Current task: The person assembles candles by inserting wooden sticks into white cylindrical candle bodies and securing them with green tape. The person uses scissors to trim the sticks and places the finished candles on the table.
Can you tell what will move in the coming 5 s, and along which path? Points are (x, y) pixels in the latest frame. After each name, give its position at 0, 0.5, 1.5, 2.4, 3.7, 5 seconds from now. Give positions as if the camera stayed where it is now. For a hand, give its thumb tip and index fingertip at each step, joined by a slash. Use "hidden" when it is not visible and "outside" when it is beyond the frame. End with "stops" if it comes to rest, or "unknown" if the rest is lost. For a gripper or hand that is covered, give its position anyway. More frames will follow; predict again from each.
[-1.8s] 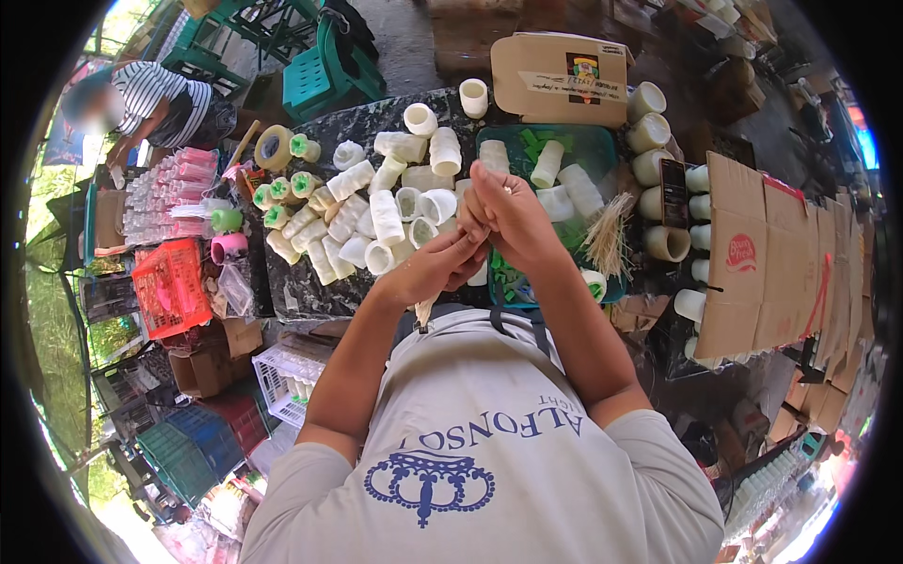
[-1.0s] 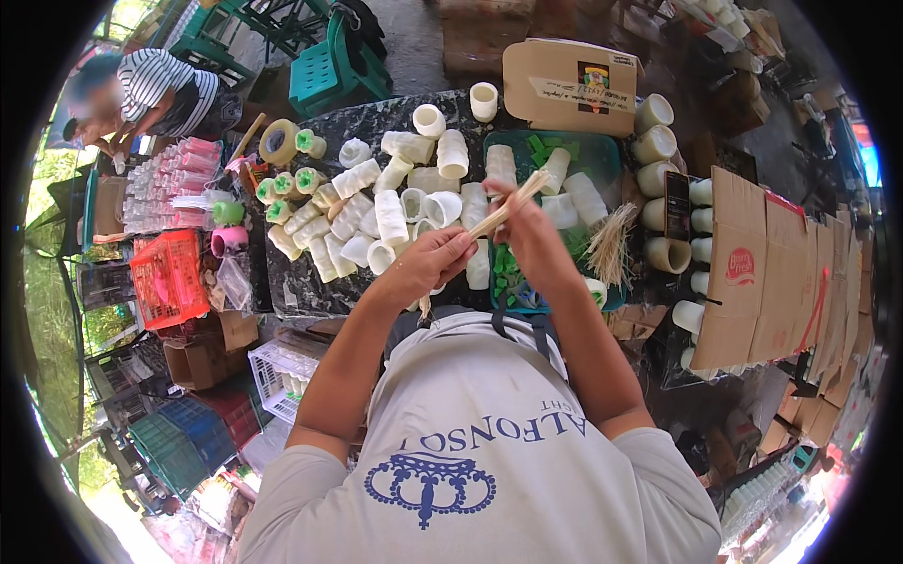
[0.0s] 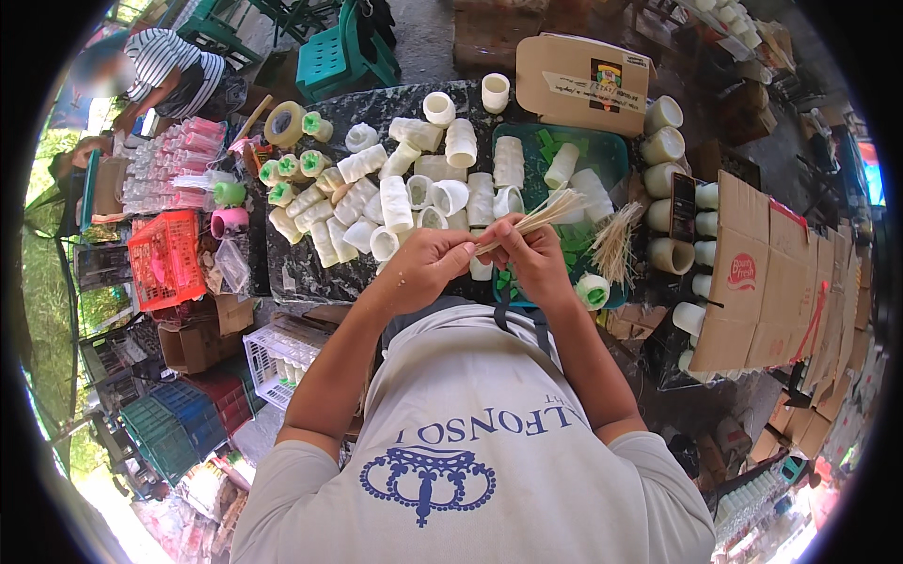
bundle of pale wick sticks: (511, 231) (514, 230) (494, 218) (501, 227) (457, 223) (485, 225)
left hand: (472, 249)/(471, 267) (471, 248)/(478, 258) (465, 237)/(460, 247) (473, 249)/(471, 253) (430, 241)/(431, 256) (455, 235)/(455, 249)
right hand: (501, 222)/(485, 242) (497, 226)/(478, 241) (474, 235)/(476, 248) (482, 246)/(478, 247) (587, 266)/(590, 271) (534, 286)/(545, 286)

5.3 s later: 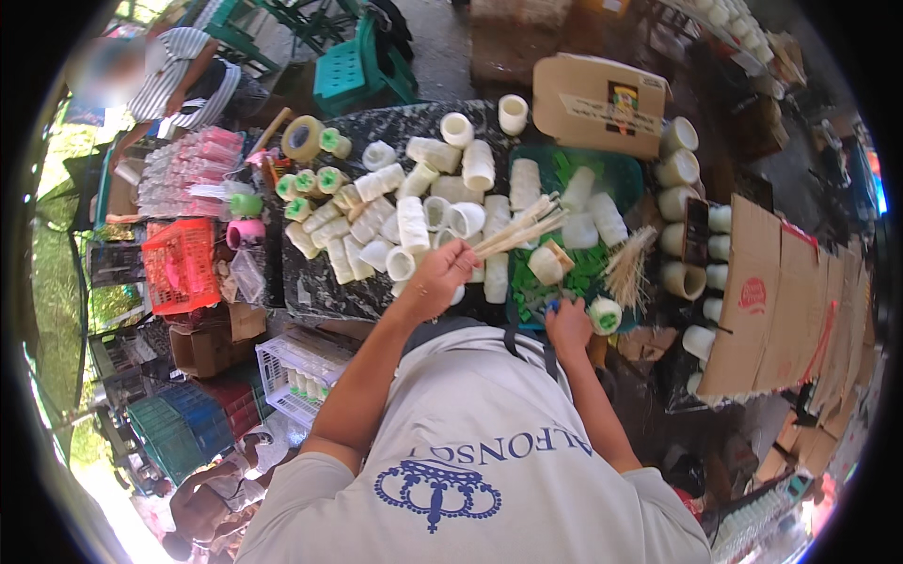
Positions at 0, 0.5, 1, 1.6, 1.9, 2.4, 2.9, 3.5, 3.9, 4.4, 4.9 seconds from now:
bundle of pale wick sticks: (501, 240) (508, 242) (511, 234) (525, 249) (529, 252) (534, 250) (531, 261) (524, 269) (507, 287) (476, 300) (473, 291)
blue-handled scissors: (553, 303) (557, 309) (547, 317) (519, 309) (520, 308) (524, 310) (521, 314) (516, 320) (492, 331) (457, 334) (457, 323)
left hand: (474, 254)/(473, 268) (485, 255)/(481, 262) (484, 255)/(484, 263) (496, 264)/(493, 270) (501, 271)/(499, 275) (506, 264)/(507, 276) (506, 272)/(504, 284) (502, 280)/(500, 293) (484, 297)/(482, 307) (456, 305)/(455, 313) (456, 294)/(457, 303)
right hand: (553, 312)/(563, 309) (558, 314)/(572, 303) (550, 315)/(554, 295) (511, 315)/(505, 297) (512, 314)/(507, 298) (514, 314)/(509, 297) (510, 317)/(506, 303) (506, 322)/(503, 311) (481, 329)/(478, 319) (447, 331)/(447, 323) (450, 318)/(447, 312)

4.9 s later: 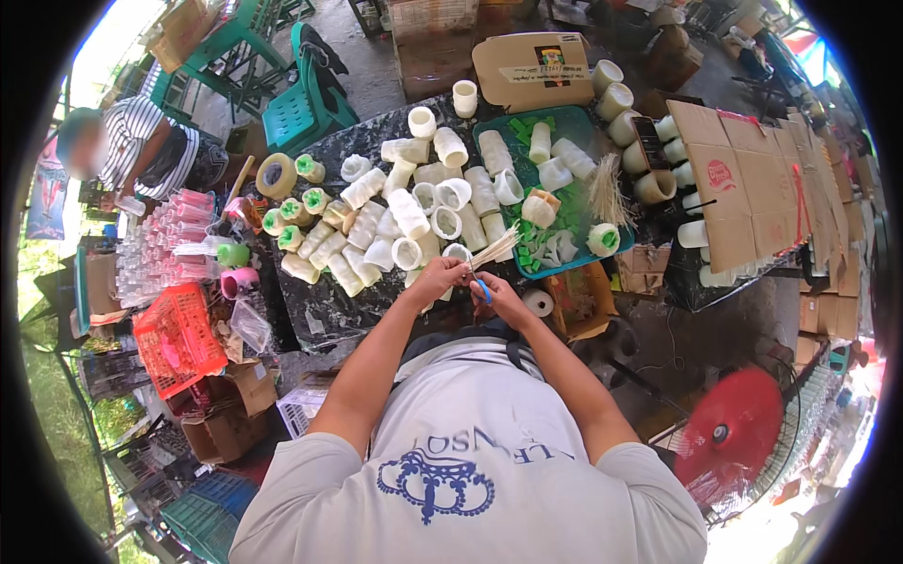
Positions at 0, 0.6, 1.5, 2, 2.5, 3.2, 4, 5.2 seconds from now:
bundle of pale wick sticks: (483, 255) (469, 251) (465, 258) (460, 260) stops
left hand: (468, 263)/(471, 273) (457, 260)/(460, 269) (452, 269)/(454, 278) (451, 268)/(454, 278) (445, 271)/(450, 280) (450, 272)/(454, 283) (449, 272)/(453, 282) (449, 274)/(447, 285)
right hand: (472, 283)/(465, 283) (462, 282)/(460, 286) (458, 287)/(457, 293) stops

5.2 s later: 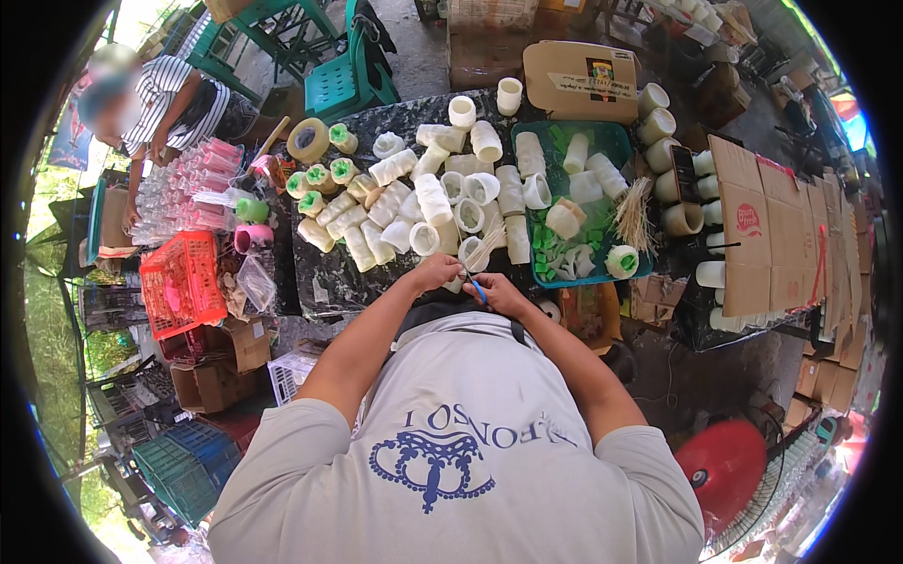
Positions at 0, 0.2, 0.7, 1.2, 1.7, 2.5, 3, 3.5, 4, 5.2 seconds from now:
left hand: (462, 268)/(459, 278) (462, 269)/(461, 279) (464, 268)/(464, 277) (465, 269)/(464, 279) (460, 258)/(462, 271) (463, 263)/(461, 274) (462, 265)/(459, 274) (463, 267)/(458, 276) (463, 270)/(458, 276) (415, 252)/(409, 252)
right hand: (464, 285)/(466, 292) (464, 285)/(465, 292) (465, 282)/(467, 288) (466, 285)/(468, 291) (464, 279)/(465, 280) (467, 282)/(471, 290) (465, 282)/(470, 290) (465, 284)/(470, 292) (466, 283)/(472, 293) (475, 311)/(485, 297)

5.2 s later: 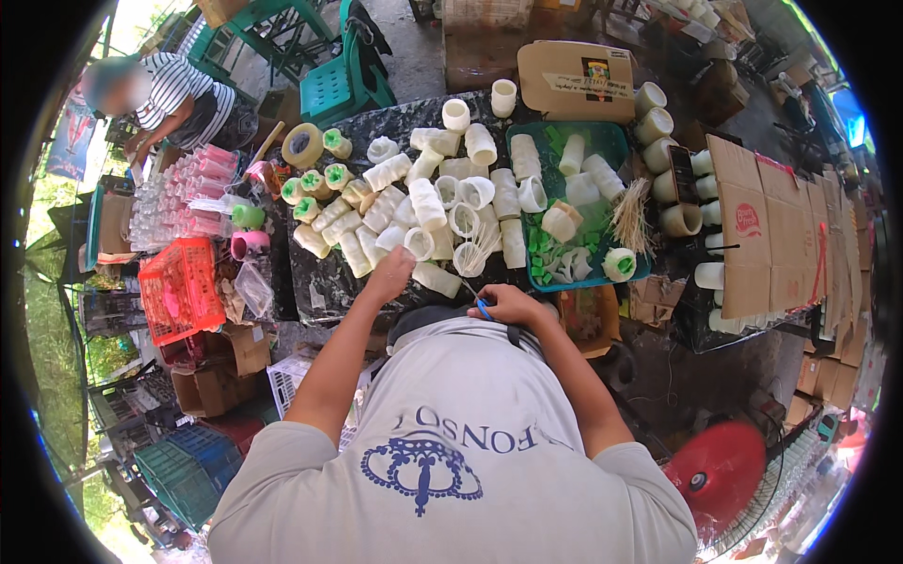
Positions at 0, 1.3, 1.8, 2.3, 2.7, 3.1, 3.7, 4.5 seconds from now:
blue-handled scissors: (480, 305) (543, 269) stops
bunch of short wick pieces: (483, 247) (481, 251) (486, 239) (486, 227) (514, 209) (502, 215) (509, 223) (638, 210)
left hand: (411, 257)/(405, 256) (466, 239)/(458, 246) (477, 243)/(476, 241) (484, 236)/(473, 239) (507, 215)/(509, 223) (495, 217)/(486, 198) (514, 230)/(518, 220) (387, 259)/(386, 253)
right hand: (472, 316)/(482, 301) (491, 252)/(492, 271) (481, 253)/(483, 259) (485, 248)/(482, 258) (518, 229)/(512, 226) (498, 231)/(490, 239) (508, 243)/(505, 235) (633, 215)/(637, 224)

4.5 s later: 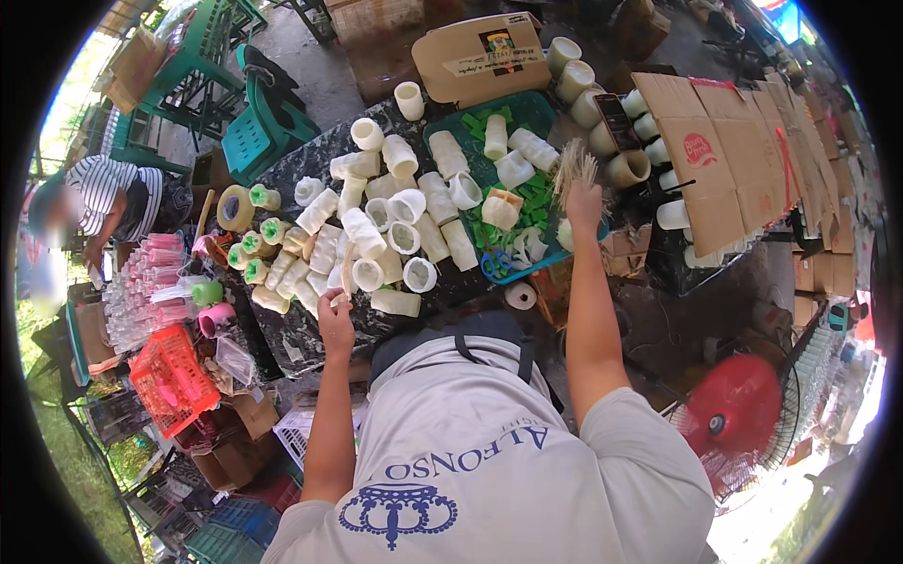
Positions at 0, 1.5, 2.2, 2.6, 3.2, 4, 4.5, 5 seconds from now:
bundle of pale wick sticks: (347, 276) (328, 244) (323, 254) (305, 256) (317, 261) (328, 269) (338, 265) (347, 253)
single thin wick stick: hidden hidden hidden hidden (478, 233) (471, 237) (451, 253) hidden
left hand: (343, 297)/(340, 290) (341, 255)/(332, 249) (327, 259)/(329, 261) (312, 255)/(315, 262) (326, 260)/(331, 264) (335, 269)/(338, 270) (346, 266)/(350, 269) (355, 255)/(361, 265)
right hand: (576, 179)/(583, 187) (570, 164)/(577, 167) (583, 168)/(588, 169) (582, 169)/(584, 166) (488, 237)/(491, 241) (471, 241)/(478, 243) (454, 244)/(468, 241) (455, 241)/(464, 239)

